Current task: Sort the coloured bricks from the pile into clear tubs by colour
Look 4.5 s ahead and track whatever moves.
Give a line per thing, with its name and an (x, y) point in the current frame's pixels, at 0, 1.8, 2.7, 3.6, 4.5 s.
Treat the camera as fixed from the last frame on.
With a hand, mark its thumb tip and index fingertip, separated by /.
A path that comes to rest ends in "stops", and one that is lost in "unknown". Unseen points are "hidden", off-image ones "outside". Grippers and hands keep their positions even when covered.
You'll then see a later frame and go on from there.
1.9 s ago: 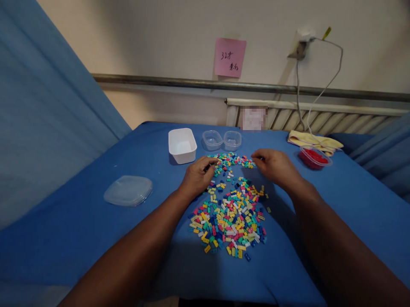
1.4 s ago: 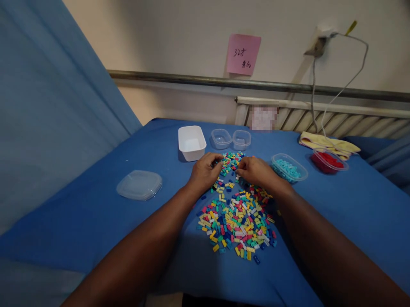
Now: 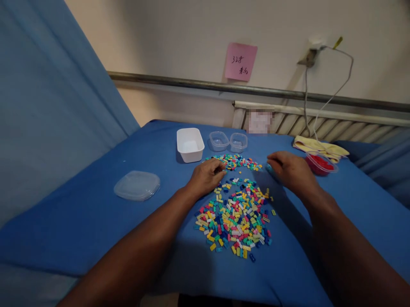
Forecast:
left hand: (223, 173)/(224, 172) (224, 173)/(227, 171) (228, 173)/(230, 172) stops
right hand: (268, 162)/(265, 160) (256, 175)/(251, 170) (254, 175)/(249, 174) (266, 166)/(260, 163) (249, 179)/(244, 175)

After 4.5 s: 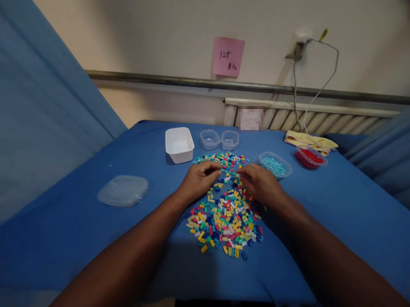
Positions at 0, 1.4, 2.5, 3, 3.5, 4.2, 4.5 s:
left hand: (220, 173)/(223, 171) (199, 160)/(201, 158) (201, 177)/(204, 176) (212, 170)/(216, 170) (213, 173)/(213, 176) (265, 157)/(265, 157) (261, 151)/(266, 148)
right hand: (241, 178)/(235, 174) (273, 161)/(267, 157) (232, 185)/(230, 190) stops

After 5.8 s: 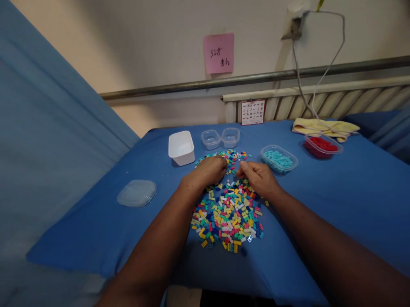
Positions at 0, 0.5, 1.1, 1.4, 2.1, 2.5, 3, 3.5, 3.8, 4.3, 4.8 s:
small light blue brick: hidden hidden hidden hidden hidden hidden (239, 148) (265, 140) hidden hidden hidden
left hand: (224, 171)/(224, 172) (259, 147)/(260, 148) (236, 155)/(242, 154) (232, 153)/(234, 152) (235, 158)/(243, 155) (238, 155)/(242, 154) (241, 150)/(240, 150) (264, 142)/(264, 142) (240, 147)/(241, 148) (239, 152)/(241, 151) (247, 153)/(247, 154)
right hand: (240, 163)/(238, 177) (229, 180)/(239, 189) (229, 178)/(237, 186) stops

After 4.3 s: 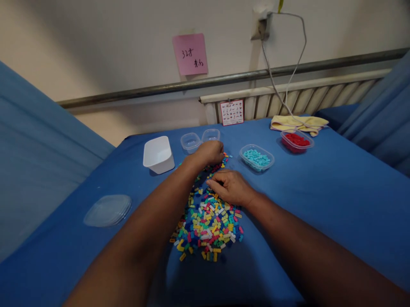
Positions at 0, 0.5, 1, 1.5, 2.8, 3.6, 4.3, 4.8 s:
small light blue brick: hidden hidden hidden hidden (197, 175) (209, 175) (214, 162) (233, 148)
left hand: (220, 156)/(222, 155) (228, 157)/(229, 157) (246, 139)/(248, 135) (187, 160)/(191, 158) (198, 176)/(199, 172) (208, 176)/(208, 177) (221, 200)/(221, 199) (206, 182)/(205, 183)
right hand: (208, 183)/(218, 191) (208, 183)/(217, 190) (210, 183)/(218, 190) (208, 185)/(219, 194) (209, 187)/(209, 187) (209, 176)/(210, 173) (214, 164)/(219, 160) (233, 151)/(236, 147)

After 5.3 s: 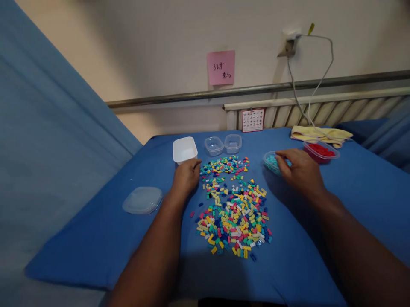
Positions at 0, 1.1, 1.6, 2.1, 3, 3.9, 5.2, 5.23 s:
left hand: (201, 164)/(203, 161) (233, 190)/(230, 172) (235, 217)/(236, 193) (228, 203)/(229, 193) (223, 178)/(226, 179) (270, 150)/(272, 148) (230, 176)/(235, 175) (231, 176)/(236, 174)
right hand: (275, 160)/(272, 156) (236, 200)/(232, 178) (240, 227)/(232, 194) (243, 209)/(237, 199) (252, 184)/(259, 196) (253, 184)/(263, 196) (253, 180)/(264, 193) (253, 180)/(264, 193)

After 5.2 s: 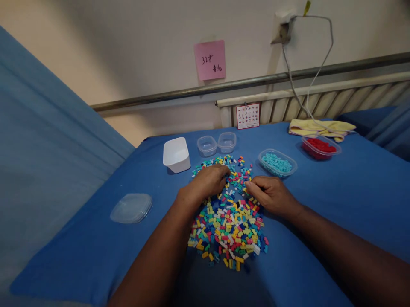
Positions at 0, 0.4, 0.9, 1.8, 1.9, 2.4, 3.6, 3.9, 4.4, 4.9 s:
small light blue brick: hidden hidden (225, 173) (237, 167) (251, 161) hidden hidden hidden hidden hidden
left hand: (224, 179)/(230, 176) (225, 181)/(228, 180) (226, 175)/(225, 173) (237, 169)/(238, 168) (250, 161)/(250, 161) (231, 168)/(232, 170) (229, 178)/(231, 180) (228, 181)/(230, 182) (233, 168)/(234, 165) (254, 160)/(254, 163)
right hand: (247, 184)/(259, 198) (246, 184)/(260, 198) (246, 184)/(259, 197) (245, 182)/(255, 196) (245, 182)/(255, 195) (246, 180)/(252, 195) (245, 179)/(251, 193) (246, 179)/(252, 194) (245, 179)/(251, 193) (265, 161)/(257, 176)

